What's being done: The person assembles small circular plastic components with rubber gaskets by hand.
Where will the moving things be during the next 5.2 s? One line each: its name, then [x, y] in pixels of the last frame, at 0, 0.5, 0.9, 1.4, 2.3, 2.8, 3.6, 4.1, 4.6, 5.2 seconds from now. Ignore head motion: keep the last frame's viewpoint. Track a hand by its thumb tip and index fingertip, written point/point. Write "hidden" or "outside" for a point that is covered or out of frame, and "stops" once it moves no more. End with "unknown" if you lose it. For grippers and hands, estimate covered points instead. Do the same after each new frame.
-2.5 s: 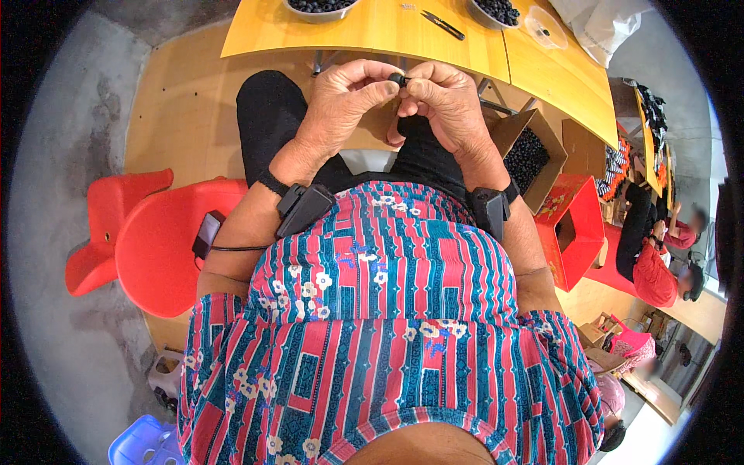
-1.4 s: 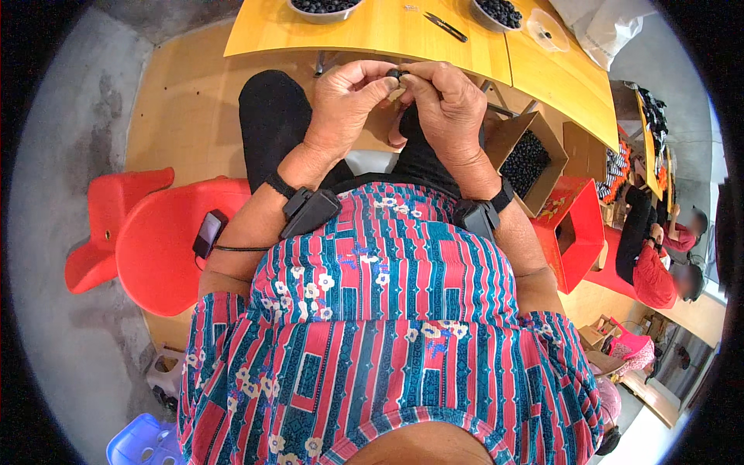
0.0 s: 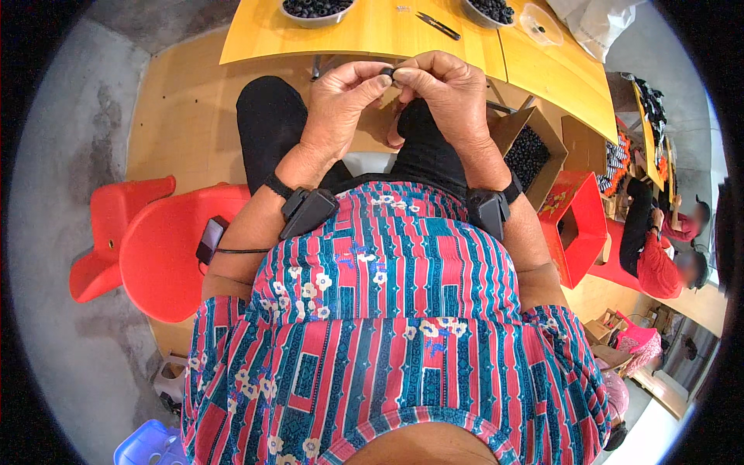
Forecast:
left hand: [384, 78]/[389, 71] [383, 83]/[389, 71] [385, 82]/[391, 72] [384, 81]/[388, 71] [385, 83]/[386, 68] [381, 88]/[385, 75] [381, 90]/[384, 81] [388, 93]/[389, 82] [390, 94]/[392, 81] [383, 89]/[388, 80]
right hand: [401, 72]/[402, 76] [405, 70]/[400, 76] [409, 71]/[399, 79] [406, 72]/[392, 80] [408, 69]/[392, 81] [401, 69]/[385, 84] [400, 76]/[388, 88] [408, 74]/[393, 90] stops

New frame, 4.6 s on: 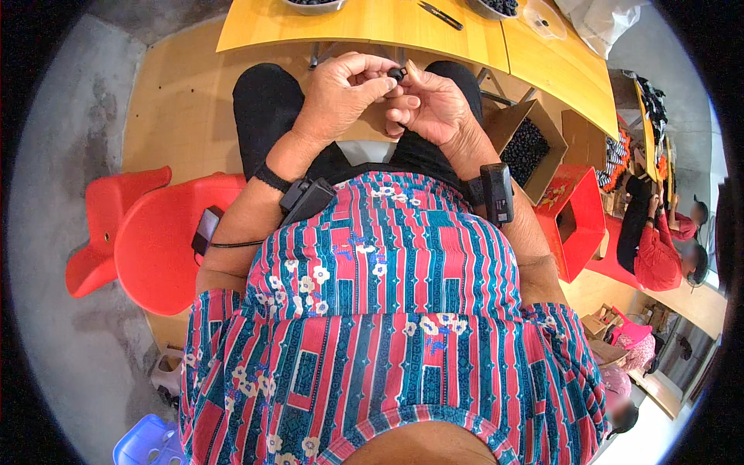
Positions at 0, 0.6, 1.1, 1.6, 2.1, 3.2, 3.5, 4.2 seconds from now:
left hand: [391, 83]/[393, 70] [384, 77]/[388, 69] [387, 75]/[389, 68] [385, 74]/[388, 66] [382, 71]/[383, 60] [380, 78]/[381, 66] [384, 77]/[384, 68] [392, 87]/[394, 62]
right hand: [417, 61]/[399, 78] [410, 68]/[396, 78] [405, 65]/[398, 65] [406, 65]/[394, 66] [406, 56]/[389, 73] [395, 54]/[392, 71] [396, 55]/[392, 70] [389, 80]/[386, 71]

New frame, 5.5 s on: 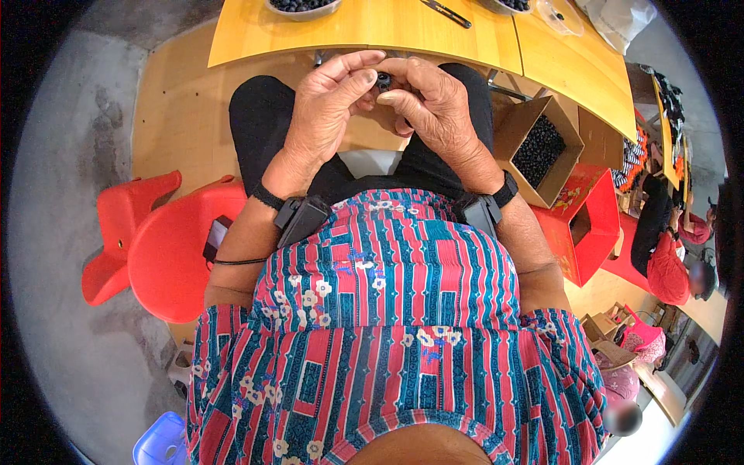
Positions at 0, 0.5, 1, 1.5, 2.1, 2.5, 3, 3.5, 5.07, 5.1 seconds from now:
small round black plastic component with rubber gasket: [382, 80] [381, 83] [385, 85] [382, 86] [382, 87] [383, 84] [388, 78] [396, 72] [387, 80] [387, 80]
left hand: [369, 73]/[379, 59] [384, 85]/[394, 61] [389, 95]/[392, 68] [374, 80]/[392, 69] [394, 108]/[388, 69] [395, 102]/[388, 70] [400, 98]/[394, 60] [389, 85]/[389, 67] [401, 98]/[390, 66] [401, 98]/[390, 65]
right hand: [379, 102]/[381, 72] [380, 99]/[378, 71] [380, 106]/[379, 75] [379, 104]/[377, 74] [383, 105]/[384, 82] [383, 99]/[387, 79] [390, 90]/[388, 71] [418, 62]/[401, 77] [389, 86]/[387, 73] [389, 86]/[387, 75]

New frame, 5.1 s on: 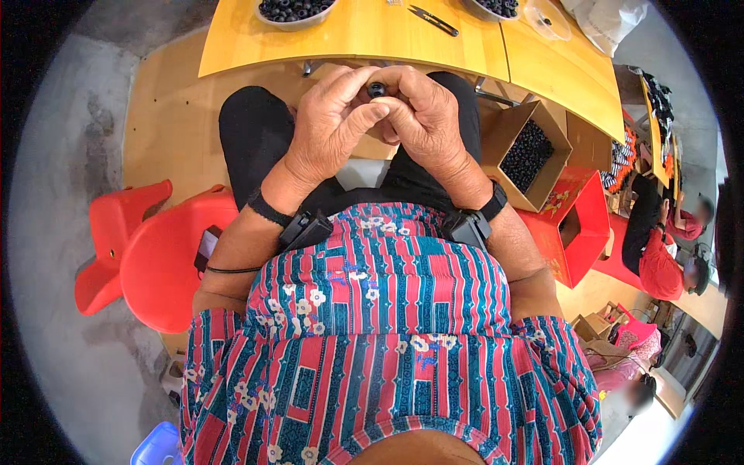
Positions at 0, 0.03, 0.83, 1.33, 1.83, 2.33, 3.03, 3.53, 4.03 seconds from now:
left hand: [390, 107]/[379, 75] [390, 108]/[379, 74] [382, 95]/[379, 75] [370, 93]/[374, 91] [367, 97]/[371, 96] [370, 98]/[377, 91] stops
right hand: [379, 96]/[377, 83] [379, 95]/[377, 84] [393, 72]/[377, 85] [385, 80]/[373, 99] [384, 86]/[371, 83] [386, 86]/[375, 80] [387, 81]/[375, 80] [388, 80]/[374, 74] [391, 79]/[379, 74]

